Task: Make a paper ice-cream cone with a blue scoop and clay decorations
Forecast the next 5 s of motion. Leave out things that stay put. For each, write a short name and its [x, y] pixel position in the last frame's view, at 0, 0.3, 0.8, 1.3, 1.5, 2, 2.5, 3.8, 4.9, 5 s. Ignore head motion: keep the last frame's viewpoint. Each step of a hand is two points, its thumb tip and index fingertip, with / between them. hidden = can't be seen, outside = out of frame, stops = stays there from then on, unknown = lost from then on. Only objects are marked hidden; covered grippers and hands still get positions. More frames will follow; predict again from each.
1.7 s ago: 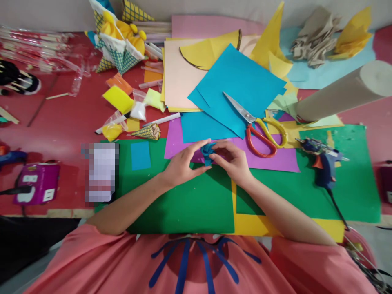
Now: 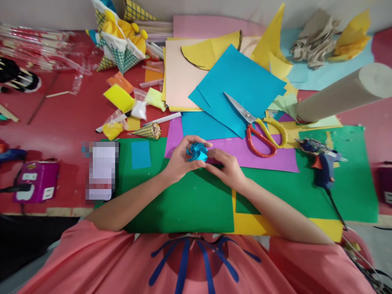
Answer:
blue folded paper scoop: [198, 153] [200, 152] [199, 149] [201, 152] [201, 152] [200, 154] [200, 156] [202, 155] [210, 128] [210, 128]
small yellow waffle-pattern paper cone: [149, 131] [149, 131] [149, 131] [149, 131] [149, 131] [149, 131] [149, 131] [149, 131] [188, 144] [197, 148]
left hand: [205, 164]/[201, 143] [205, 164]/[202, 143] [200, 149]/[203, 140] [197, 140]/[207, 146] [197, 140]/[208, 142] [195, 143]/[206, 147] [195, 153]/[206, 152] [205, 149]/[205, 143] [195, 154]/[189, 134] [204, 158]/[200, 138]
right hand: [202, 166]/[204, 162] [207, 161]/[205, 161] [206, 163]/[206, 162] [208, 162]/[204, 160] [208, 163]/[204, 161] [208, 160]/[209, 161] [206, 156]/[209, 160] [212, 155]/[210, 154] [314, 174]/[327, 175] [312, 171]/[326, 173]

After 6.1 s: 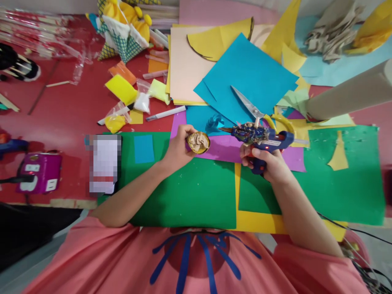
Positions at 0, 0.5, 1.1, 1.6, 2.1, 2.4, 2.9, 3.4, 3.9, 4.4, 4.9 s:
small yellow waffle-pattern paper cone: [198, 143] [198, 145] [201, 143] [193, 145] [194, 145] [202, 150] [206, 153] [207, 147] [202, 146] [206, 145] [202, 143]
dark blue hot glue gun: [261, 140] [254, 145] [249, 151] [263, 146] [251, 155] [257, 154] stops
left hand: [201, 147]/[194, 133] [199, 149]/[195, 134] [200, 151]/[202, 135] [194, 144]/[199, 138] [197, 141]/[200, 138] [203, 147]/[207, 140] [208, 160]/[212, 136] [213, 162]/[212, 131] [213, 160]/[207, 139] [211, 156]/[209, 136] [207, 153]/[201, 133]
right hand: [249, 149]/[246, 154] [240, 156]/[237, 160] [239, 161]/[235, 162] [251, 157]/[244, 160] [252, 154]/[261, 163] [240, 153]/[239, 151] [212, 147]/[207, 145] [213, 139]/[208, 138] [218, 159]/[203, 154] [214, 154]/[209, 152] [211, 151]/[209, 152]

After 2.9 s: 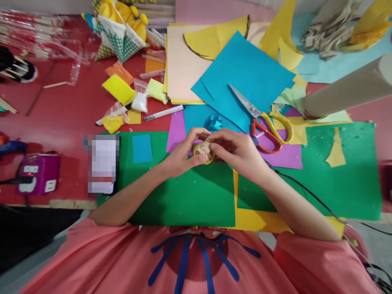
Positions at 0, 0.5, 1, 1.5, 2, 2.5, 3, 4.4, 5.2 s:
small yellow waffle-pattern paper cone: [203, 151] [205, 145] [200, 144] [203, 143] [200, 142] stops
left hand: [205, 158]/[210, 135] [211, 160]/[210, 130] [211, 159]/[205, 137] [210, 154]/[207, 134] [205, 152]/[199, 132] [207, 152]/[200, 133] [204, 154]/[202, 135] [207, 151]/[200, 133] [205, 153]/[199, 134]
right hand: [210, 145]/[205, 143] [210, 138]/[206, 136] [216, 157]/[201, 152] [212, 152]/[207, 150] [209, 149]/[207, 150] [209, 156]/[199, 149] [210, 159]/[198, 155] [208, 150]/[202, 148] [210, 152]/[203, 151]

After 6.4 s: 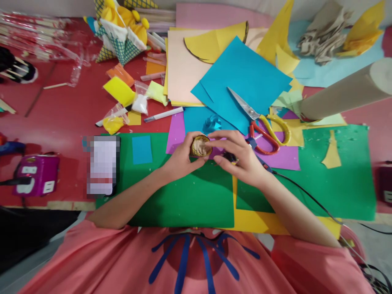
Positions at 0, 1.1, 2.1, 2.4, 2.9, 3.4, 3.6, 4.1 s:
dark blue hot glue gun: [254, 153] [254, 147] [246, 145] [242, 146] [242, 148] [244, 148] stops
left hand: [208, 157]/[204, 137] [204, 153]/[197, 138] [210, 156]/[204, 148] [210, 157]/[205, 147] [211, 157]/[205, 145] [210, 156]/[206, 139] [209, 155]/[206, 142] [208, 152]/[210, 143]
right hand: [215, 156]/[205, 146] [263, 160]/[260, 148] [234, 152]/[234, 158] [230, 154]/[236, 163] [228, 155]/[235, 162] [230, 156]/[236, 162] stops

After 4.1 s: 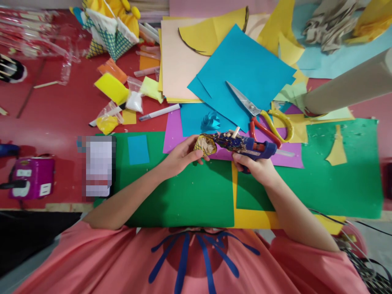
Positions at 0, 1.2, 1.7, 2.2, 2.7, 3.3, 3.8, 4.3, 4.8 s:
small yellow waffle-pattern paper cone: [205, 146] [202, 150] [201, 150] stops
left hand: [206, 151]/[208, 142] [197, 140]/[206, 144] [195, 139]/[204, 149] [195, 137]/[201, 146] [193, 137]/[198, 150] [194, 137]/[200, 147] [189, 137]/[199, 146] [193, 138]/[200, 147] [190, 143]/[199, 146]

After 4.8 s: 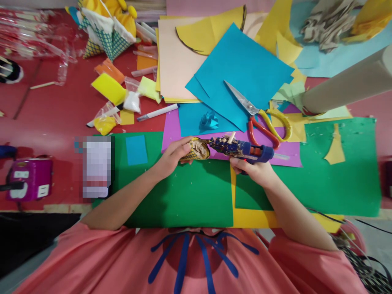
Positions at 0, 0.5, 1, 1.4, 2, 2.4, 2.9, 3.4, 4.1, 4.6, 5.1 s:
small yellow waffle-pattern paper cone: [196, 150] [197, 151] [195, 152] [193, 153] [196, 154] [197, 154] [197, 151] [196, 148] [195, 143] [193, 139] [183, 131]
dark blue hot glue gun: [242, 150] [242, 150] [242, 151] [242, 151] [241, 153] [240, 153] [241, 151] [241, 149] [243, 147] [245, 145] [273, 153]
left hand: [188, 143]/[198, 146] [187, 140]/[197, 146] [191, 137]/[197, 157] [188, 132]/[197, 156] [196, 138]/[197, 160] [196, 139]/[199, 161] [192, 137]/[198, 150] [186, 138]/[198, 144] [186, 141]/[197, 142] [190, 143]/[192, 135] [176, 133]/[181, 126]
right hand: [228, 160]/[232, 162] [227, 160]/[231, 162] [228, 162]/[236, 168] [228, 162]/[236, 168] [226, 163]/[229, 165] [225, 164]/[231, 168] [227, 161]/[233, 165] [226, 159]/[234, 164] [228, 157]/[234, 162] [230, 155]/[235, 160] [269, 161]/[267, 165]

